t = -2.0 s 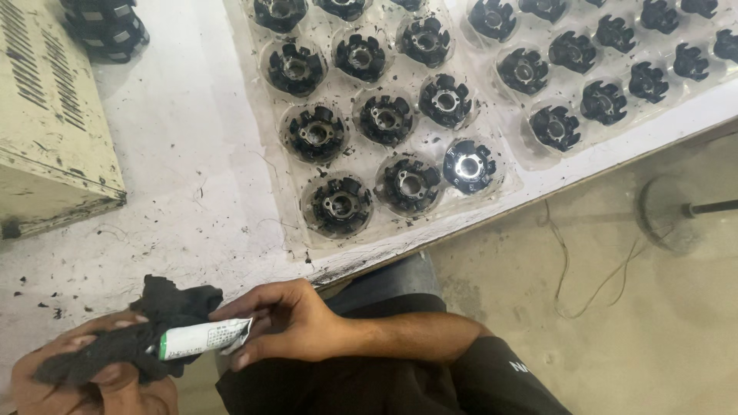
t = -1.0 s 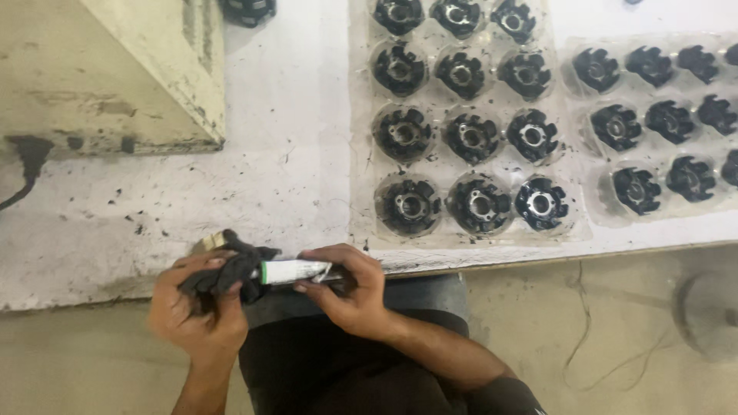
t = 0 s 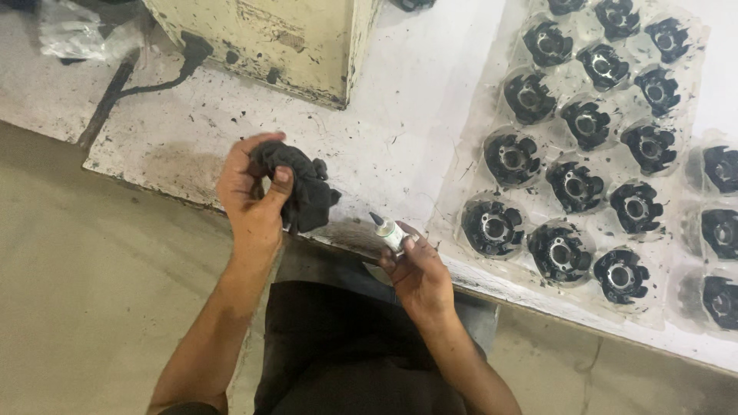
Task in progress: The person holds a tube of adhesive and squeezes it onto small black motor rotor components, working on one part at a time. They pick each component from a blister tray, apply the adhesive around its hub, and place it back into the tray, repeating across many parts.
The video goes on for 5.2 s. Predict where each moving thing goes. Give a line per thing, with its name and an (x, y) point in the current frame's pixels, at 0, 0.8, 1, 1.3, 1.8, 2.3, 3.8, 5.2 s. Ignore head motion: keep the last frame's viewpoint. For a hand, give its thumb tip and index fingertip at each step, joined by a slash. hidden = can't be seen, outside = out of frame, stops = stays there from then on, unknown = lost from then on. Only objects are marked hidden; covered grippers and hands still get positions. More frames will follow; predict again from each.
white adhesive tube: (392, 235) (510, 281) (539, 264) (585, 234) (642, 187) (680, 140) (641, 149) outside
black cloth rag: (300, 184) (290, 134) stops
bunch of small black components: hidden hidden outside outside outside (465, 44) (366, 125) (366, 125)
small black rotor component: hidden hidden hidden hidden hidden hidden (498, 49) outside
left hand: (290, 165)/(276, 141) (452, 72)/(472, 45) outside outside outside (465, 98)/(469, 61) (525, 46)/(530, 42) outside
right hand: (411, 241)/(397, 225) (531, 293)/(510, 266) (563, 276)/(538, 249) (611, 241)/(583, 217) (679, 187)/(640, 180) (719, 144)/(679, 137) (680, 164)/(648, 141) outside

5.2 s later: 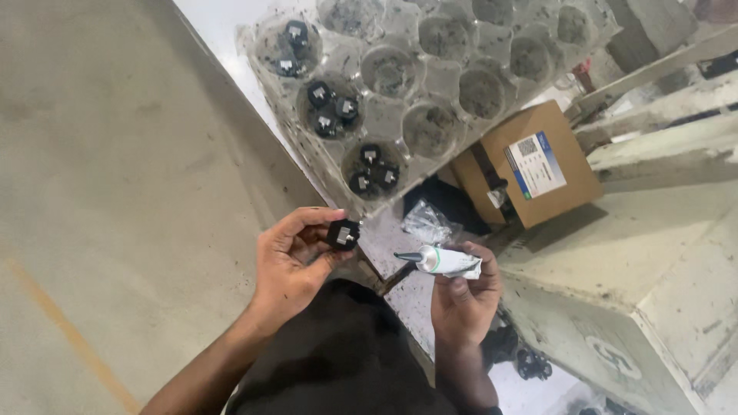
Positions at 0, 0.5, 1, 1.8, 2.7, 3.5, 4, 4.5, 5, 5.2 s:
white adhesive tube: (444, 262) (416, 213) (373, 176) (334, 155) (310, 140) (308, 143) (305, 144) (321, 154) (357, 186) (367, 203)
small black rotor component: (343, 234) (340, 156) (303, 109) (280, 96) (280, 107) (269, 111) (266, 109) (250, 73) (267, 45) (273, 55)
left hand: (345, 249)/(342, 215) (333, 173)/(338, 132) (297, 128)/(306, 82) (271, 115)/(288, 74) (274, 124)/(292, 90) (250, 112)/(287, 105) (246, 107)/(286, 109) (244, 85)/(265, 59) (265, 60)/(268, 28) (270, 75)/(268, 42)
right hand: (460, 283)/(471, 250) (415, 236)/(451, 217) (368, 195)/(407, 183) (333, 159)/(352, 163) (306, 145)/(331, 152) (301, 149)/(325, 162) (302, 150)/(320, 163) (316, 159)/(344, 175) (350, 192)/(380, 213) (363, 210)/(391, 232)

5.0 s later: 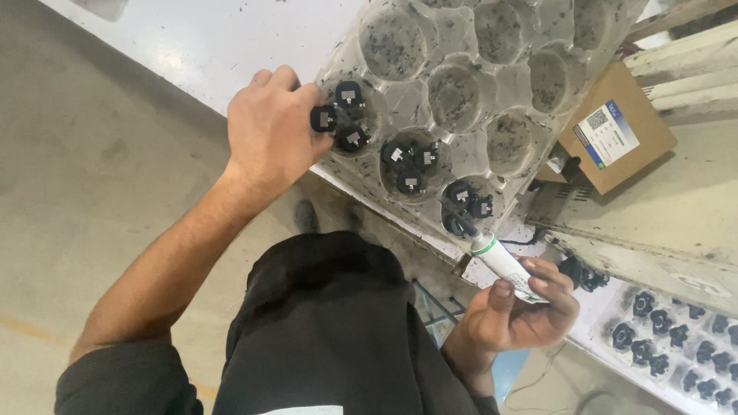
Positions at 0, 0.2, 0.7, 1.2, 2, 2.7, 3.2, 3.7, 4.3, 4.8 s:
white adhesive tube: (503, 264) (513, 273) (578, 329) outside outside (635, 394) (589, 379) (556, 371) (557, 378) (577, 381)
small black rotor component: hidden hidden hidden hidden hidden (619, 328) (580, 327) (534, 314) (529, 312) (536, 327)
left hand: (324, 133)/(320, 100) (324, 139)/(312, 106) (353, 143)/(342, 106) (560, 351)/(569, 339) (572, 291)/(575, 290) (594, 334)/(590, 311) (550, 329)/(569, 303) (504, 318)/(530, 291) (503, 321)/(529, 291) (518, 336)/(533, 301)
right hand: (507, 278)/(537, 286) (522, 288)/(550, 297) (585, 347)/(607, 354) outside outside (633, 412)/(648, 414) (592, 398)/(620, 405) (550, 380)/(580, 402) (552, 381)/(576, 404) (582, 393)/(607, 413)

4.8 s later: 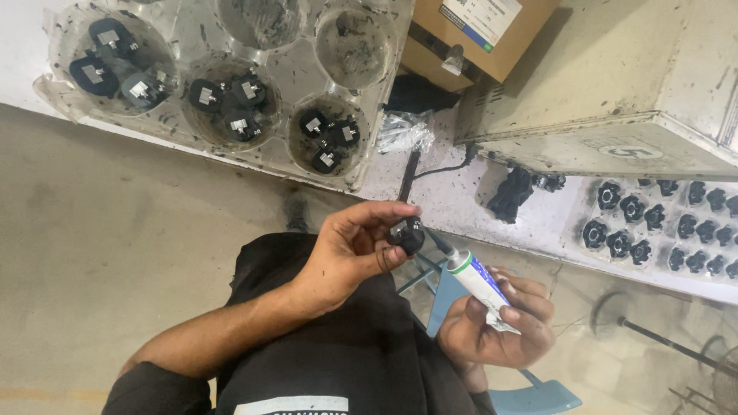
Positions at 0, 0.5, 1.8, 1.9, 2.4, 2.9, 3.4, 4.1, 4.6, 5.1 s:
white adhesive tube: (479, 282) (465, 276) (579, 261) (603, 272) (637, 336) (610, 338) (628, 286) (577, 277) (553, 270) (549, 267)
small black rotor component: (405, 235) (407, 237) (344, 32) (328, 27) stops
small black rotor component: hidden hidden hidden hidden hidden hidden (588, 241) (537, 217) (513, 211) (506, 208)
left hand: (404, 253)/(414, 210) (397, 254)/(413, 219) (339, 57)/(345, 18) (392, 93)/(400, 70) (535, 219)/(550, 214) (527, 194)/(536, 188) (577, 252)/(589, 235) (523, 232)/(548, 200) (498, 229)/(521, 194) (494, 229)/(514, 193)
right hand: (483, 294)/(513, 308) (467, 290)/(494, 303) (589, 274)/(609, 280) (615, 286)/(632, 290) (650, 352)/(657, 354) (618, 353)/(628, 355) (625, 298)/(641, 302) (577, 289)/(604, 301) (550, 272)/(575, 290) (544, 270)/(570, 288)

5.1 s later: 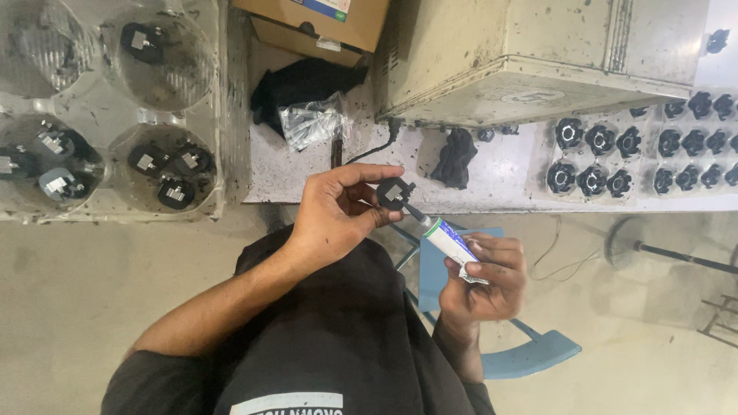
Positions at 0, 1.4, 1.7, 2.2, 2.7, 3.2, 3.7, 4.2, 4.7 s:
white adhesive tube: (452, 246) (454, 246) (451, 246) (472, 231) (463, 231) (562, 256) (559, 277) (544, 273) (558, 285)
small black rotor component: (393, 193) (397, 210) (391, 211) (207, 94) (187, 67) stops
left hand: (392, 215)/(402, 172) (386, 223)/(401, 197) (378, 215)/(398, 199) (213, 103)/(190, 63) (192, 88)/(186, 48) (408, 186)/(410, 169) (510, 144)/(515, 138) (492, 152)/(499, 144) (494, 193)/(502, 178)
right hand: (448, 249)/(475, 264) (453, 253)/(478, 267) (448, 251)/(475, 267) (471, 242)/(500, 250) (465, 243)/(494, 247) (565, 271)/(583, 276) (562, 289)/(582, 296) (548, 287)/(567, 290) (564, 301)/(578, 301)

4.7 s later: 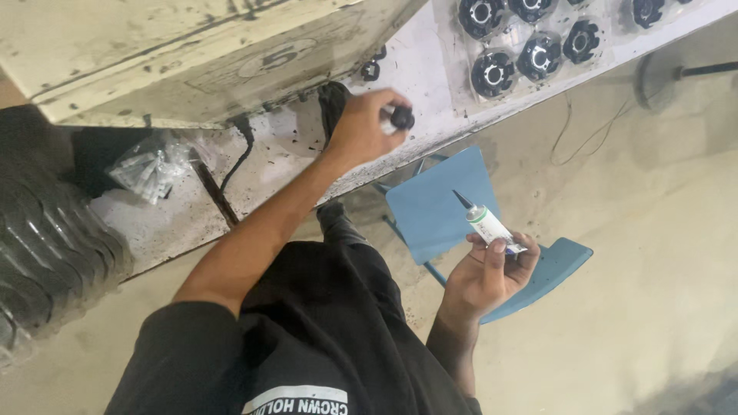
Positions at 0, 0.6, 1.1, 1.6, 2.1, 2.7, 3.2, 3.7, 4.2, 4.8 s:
white adhesive tube: (491, 228) (302, 274) (189, 351) (154, 364) (153, 365) (131, 368) (134, 371) (139, 368) (166, 361) (184, 342)
small black rotor component: (400, 118) (188, 260) (65, 330) (50, 332) (55, 328) (75, 334) (82, 340) (75, 347) outside outside
left hand: (403, 134)/(405, 111) (200, 277)/(178, 242) (91, 344)/(27, 317) (77, 351)/(20, 317) (82, 349)/(25, 314) (85, 351)/(57, 307) (82, 366)/(73, 317) (54, 375)/(85, 323) outside outside
right hand: (501, 246)/(519, 238) (299, 295)/(338, 288) (194, 362)/(222, 366) (165, 355)/(165, 389) (160, 362)/(170, 391) (137, 370)/(153, 384) (143, 375)/(160, 396) (148, 370)/(160, 391) (162, 387)/(209, 375) (186, 358)/(218, 353)

